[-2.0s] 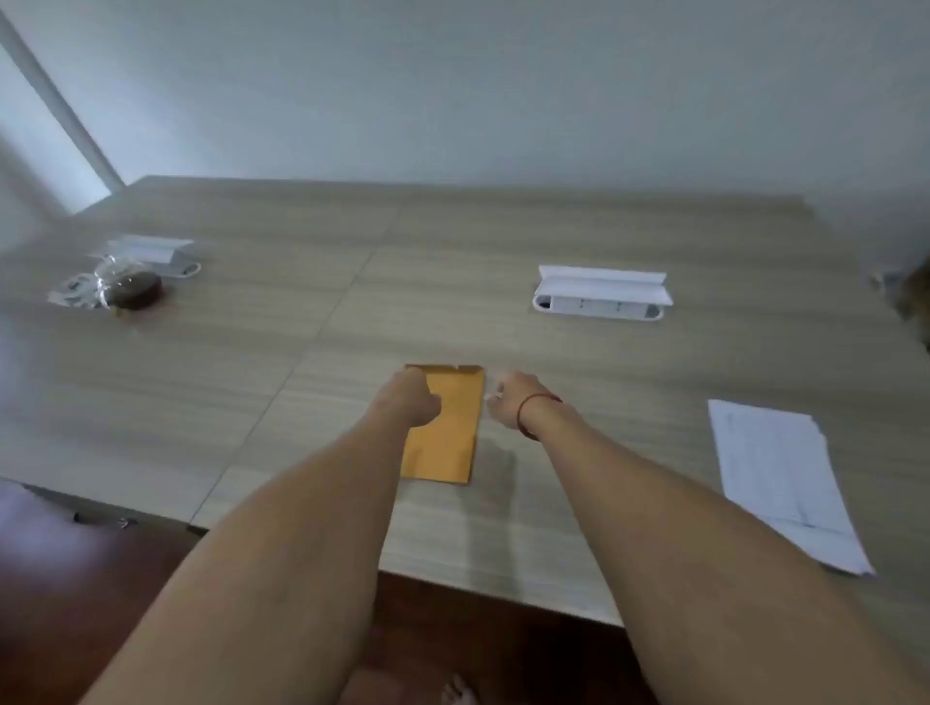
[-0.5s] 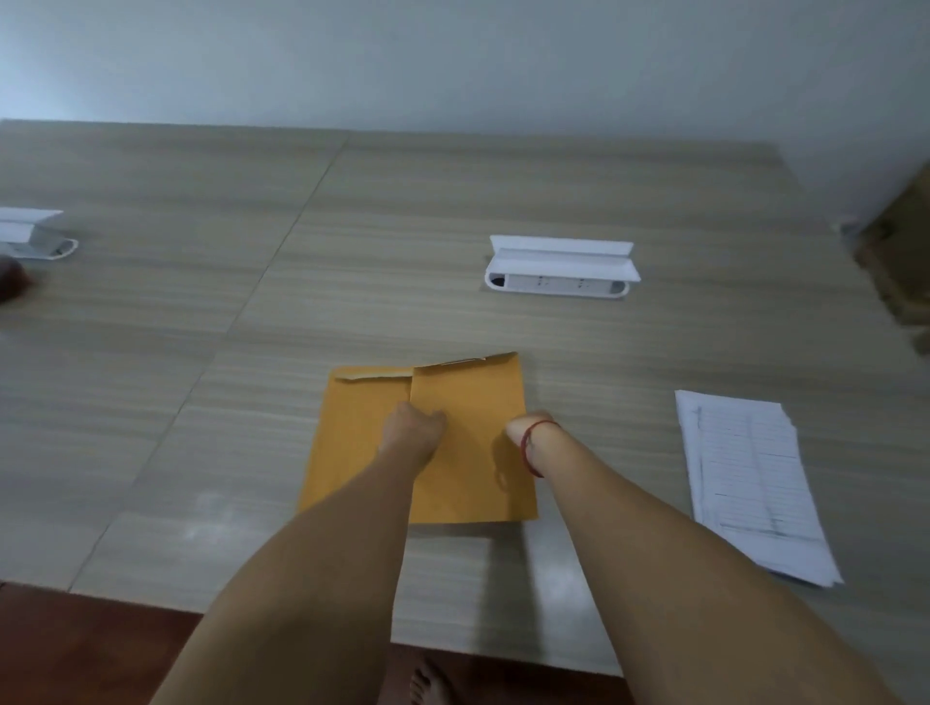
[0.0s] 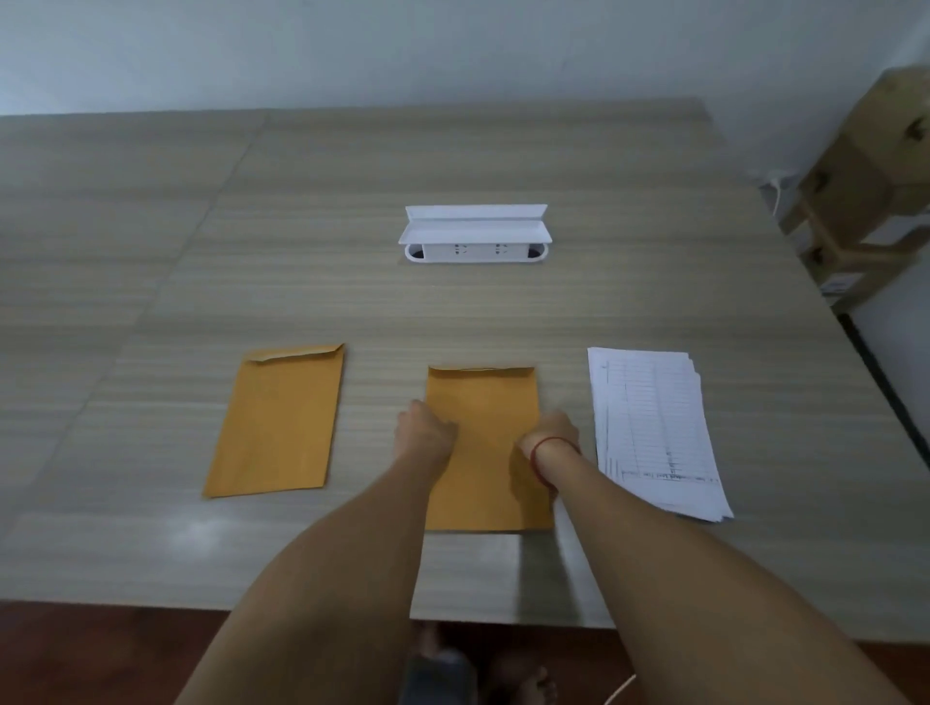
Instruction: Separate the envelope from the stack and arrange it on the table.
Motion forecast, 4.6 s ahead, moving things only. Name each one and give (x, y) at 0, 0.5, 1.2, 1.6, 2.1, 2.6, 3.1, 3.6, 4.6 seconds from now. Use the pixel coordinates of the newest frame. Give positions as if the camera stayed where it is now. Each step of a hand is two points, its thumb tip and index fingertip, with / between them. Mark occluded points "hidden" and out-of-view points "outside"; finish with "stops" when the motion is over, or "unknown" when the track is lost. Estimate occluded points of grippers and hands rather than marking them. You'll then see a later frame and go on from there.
yellow-brown envelope: (485, 449) (482, 454) (478, 416) (486, 425) stops
bunch of white printed sheets: (655, 430) (655, 430) (655, 430) (655, 430) (639, 430) (636, 438) (634, 437) (645, 432) (638, 438)
left hand: (455, 422)/(430, 422) (460, 407)/(437, 385) (464, 367)/(439, 342) (531, 374)/(514, 365) (618, 427)/(596, 419) (620, 439)/(595, 420) (607, 438)/(603, 436) (613, 414)/(593, 407) (620, 410)/(612, 403)
right hand: (537, 445)/(530, 439) (520, 412)/(524, 379) (512, 369)/(522, 335) (599, 392)/(595, 377) (673, 448)/(702, 442) (647, 447)/(687, 450) (656, 454)/(683, 452) (694, 445)/(696, 426) (687, 438)/(686, 429)

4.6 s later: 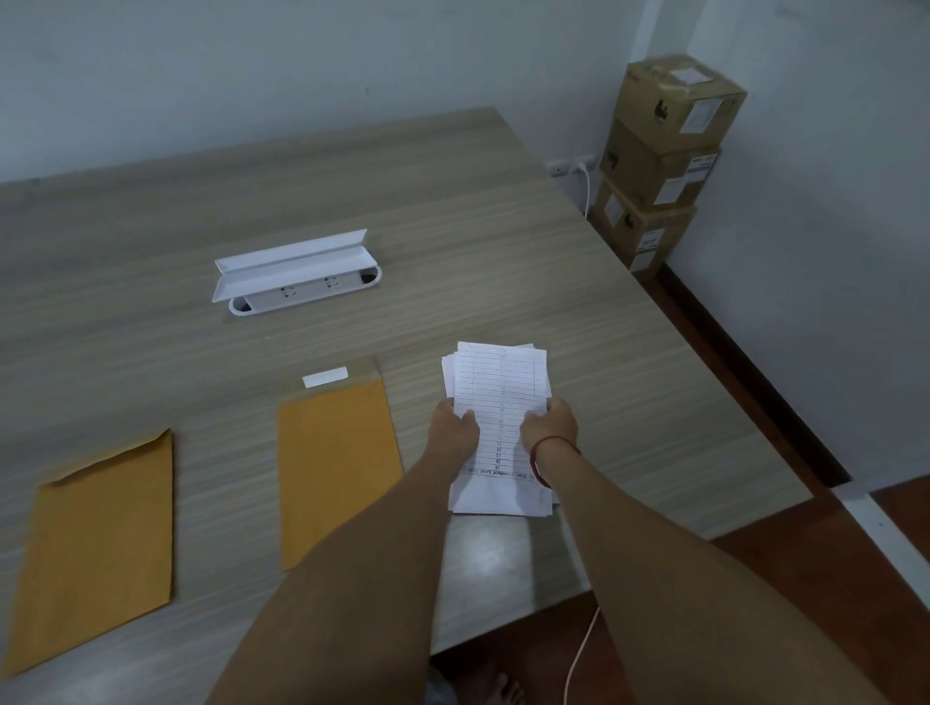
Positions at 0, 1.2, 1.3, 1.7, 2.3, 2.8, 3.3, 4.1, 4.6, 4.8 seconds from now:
yellow-brown envelope: (339, 464) (339, 464) (339, 464) (339, 464) (330, 454) (331, 451) (333, 432) (327, 432) stops
bunch of white printed sheets: (501, 429) (346, 392) (331, 390) (358, 338) (351, 330) (333, 326) (334, 324) (331, 339) (320, 338) (326, 350)
left hand: (469, 411)/(465, 405) (288, 387)/(296, 393) (269, 384)/(278, 391) (266, 396)/(275, 387) (328, 422)/(312, 394) (325, 426)/(308, 400) (326, 376)/(308, 389) (316, 358)/(313, 371) (313, 350)/(311, 365) (307, 353)/(304, 368)
right hand: (532, 418)/(532, 409) (364, 375)/(365, 367) (350, 379)/(345, 370) (376, 334)/(377, 331) (367, 324)/(364, 320) (351, 323)/(349, 320) (353, 319)/(351, 314) (346, 320)/(349, 319) (333, 310)/(344, 307) (342, 338)/(349, 336)

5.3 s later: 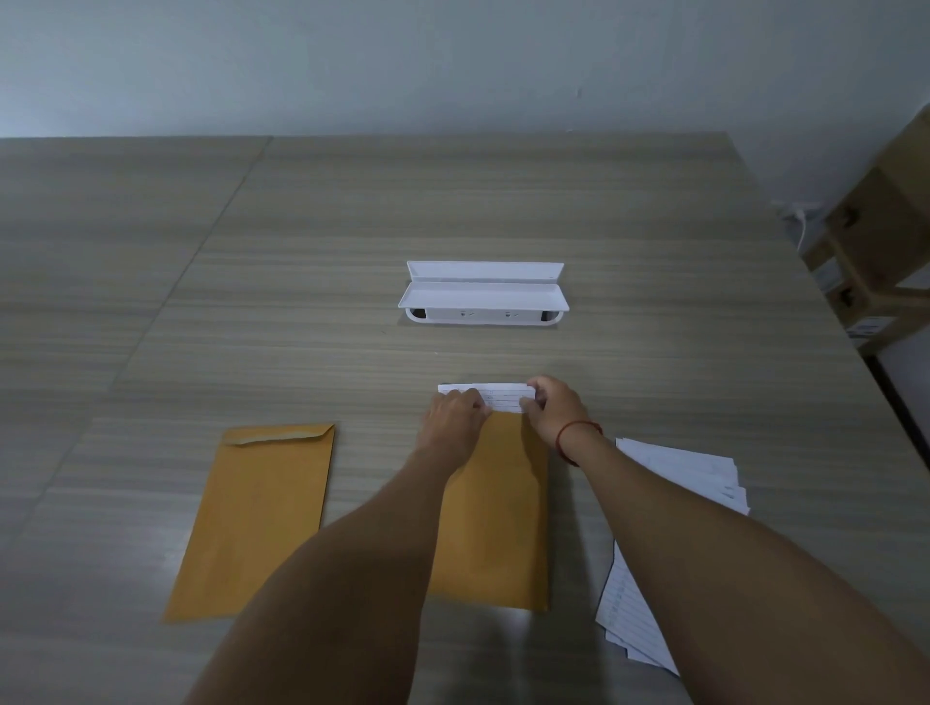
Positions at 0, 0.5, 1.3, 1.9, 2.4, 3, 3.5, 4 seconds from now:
small white backing strip: hidden hidden (485, 408) (483, 404) (483, 405) (483, 404) (566, 386) (567, 388)
left hand: (483, 405)/(476, 418) (484, 406)/(479, 411) (482, 442)/(456, 393) (484, 437)/(452, 391) (483, 437)/(451, 390) (483, 440)/(452, 391) (486, 442)/(454, 395) (489, 443)/(465, 383)
right hand: (524, 399)/(522, 387) (528, 399)/(509, 398) (510, 422)/(511, 411) (494, 407)/(500, 406) (491, 399)/(509, 409) (504, 397)/(504, 408) (574, 396)/(584, 400) (513, 419)/(509, 396)

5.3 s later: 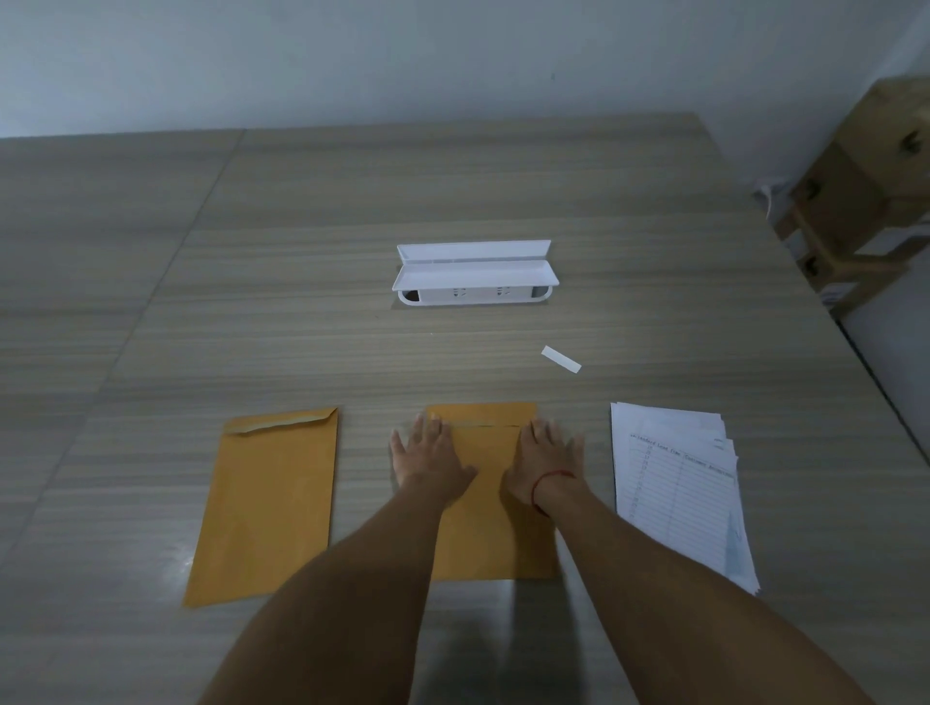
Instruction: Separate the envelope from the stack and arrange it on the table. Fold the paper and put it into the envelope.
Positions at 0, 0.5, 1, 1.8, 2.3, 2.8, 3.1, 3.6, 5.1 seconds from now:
yellow-brown envelope: (491, 490) (476, 445) (480, 384) (469, 388) stops
yellow-brown envelope: (269, 501) (269, 501) (269, 501) (269, 501) (271, 509) (264, 528) (263, 534) (285, 527) (511, 617)
left hand: (476, 460)/(441, 414) (467, 422)/(434, 376) (471, 366)/(448, 331) (271, 487)/(250, 476) (271, 511)/(211, 497) (271, 529)/(192, 509) (261, 530)/(194, 510) (254, 503)/(202, 493) (492, 537)/(462, 476)
right hand: (511, 461)/(526, 417) (480, 434)/(494, 389) (485, 379)/(498, 338) (320, 471)/(346, 457) (295, 502)/(318, 498) (296, 514)/(322, 504) (307, 508)/(323, 502) (351, 500)/(370, 477) (547, 532)/(556, 462)

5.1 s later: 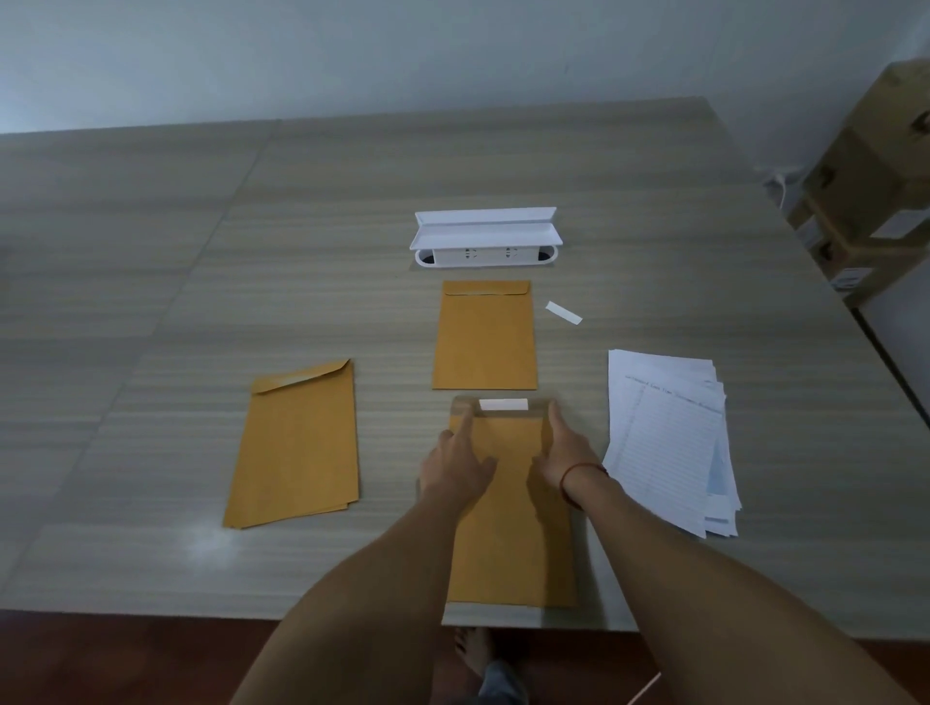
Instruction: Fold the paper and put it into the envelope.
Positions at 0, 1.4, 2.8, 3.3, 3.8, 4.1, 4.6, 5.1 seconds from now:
yellow-brown envelope: (507, 506) (527, 486) (527, 486) (527, 486) (506, 485) stops
bunch of white printed sheets: (670, 440) (657, 446) (617, 419) (519, 395) (534, 333) (524, 326) (517, 336) (521, 346)
left hand: (494, 455)/(469, 404) (636, 458)/(609, 430) (601, 394)/(586, 388) (488, 362)/(480, 362) (497, 433)/(482, 412) (504, 447)/(488, 409) (509, 438)/(493, 418) (502, 404)/(492, 411)
right hand: (545, 455)/(555, 396) (682, 455)/(722, 456) (667, 414)/(668, 412) (545, 408)/(544, 400) (566, 346)/(568, 338) (549, 343)/(552, 335) (543, 351)/(545, 341) (546, 357)/(548, 347)

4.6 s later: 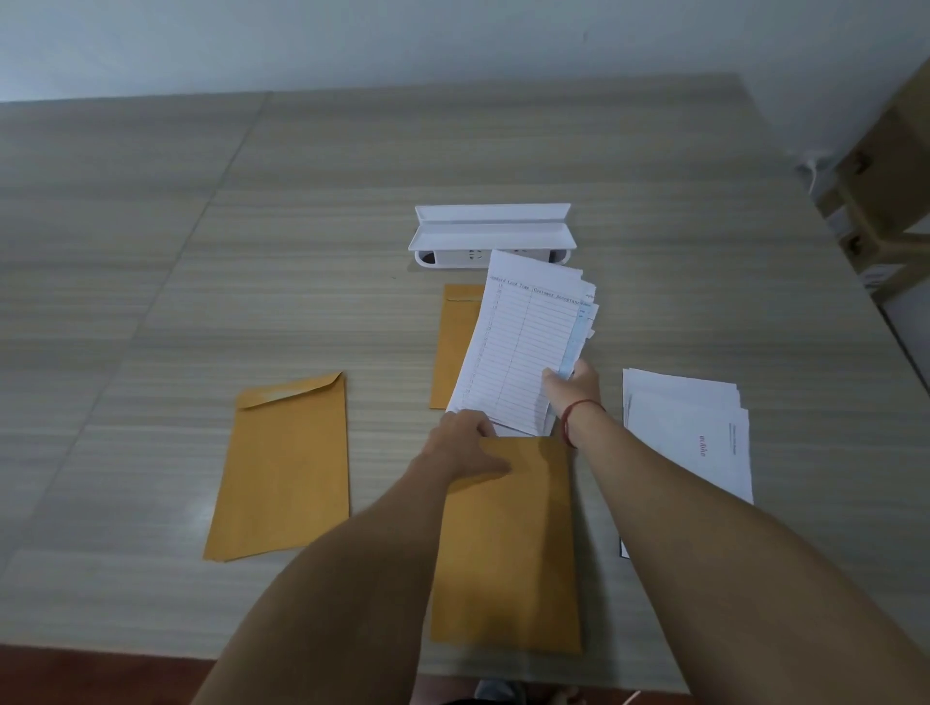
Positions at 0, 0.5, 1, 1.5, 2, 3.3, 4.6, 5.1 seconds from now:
yellow-brown envelope: (507, 539) (505, 539) (517, 536) (514, 525) (505, 515) (506, 514) (515, 513) (515, 524)
bunch of white printed sheets: (523, 349) (527, 360) (530, 358) (512, 363) (498, 362) (513, 368) (511, 389) (518, 405)
left hand: (511, 471)/(494, 448) (505, 431)/(493, 438) (511, 427)/(494, 438) (500, 410)/(490, 422) (497, 400)/(488, 410) (499, 406)/(492, 417) (506, 395)/(498, 413) (510, 408)/(498, 417)
right hand: (551, 372)/(553, 360) (554, 378)/(556, 366) (561, 374)/(559, 366) (540, 380)/(543, 378) (534, 393)/(537, 390) (550, 379)/(551, 365) (546, 398)/(548, 402) (544, 411)/(543, 402)

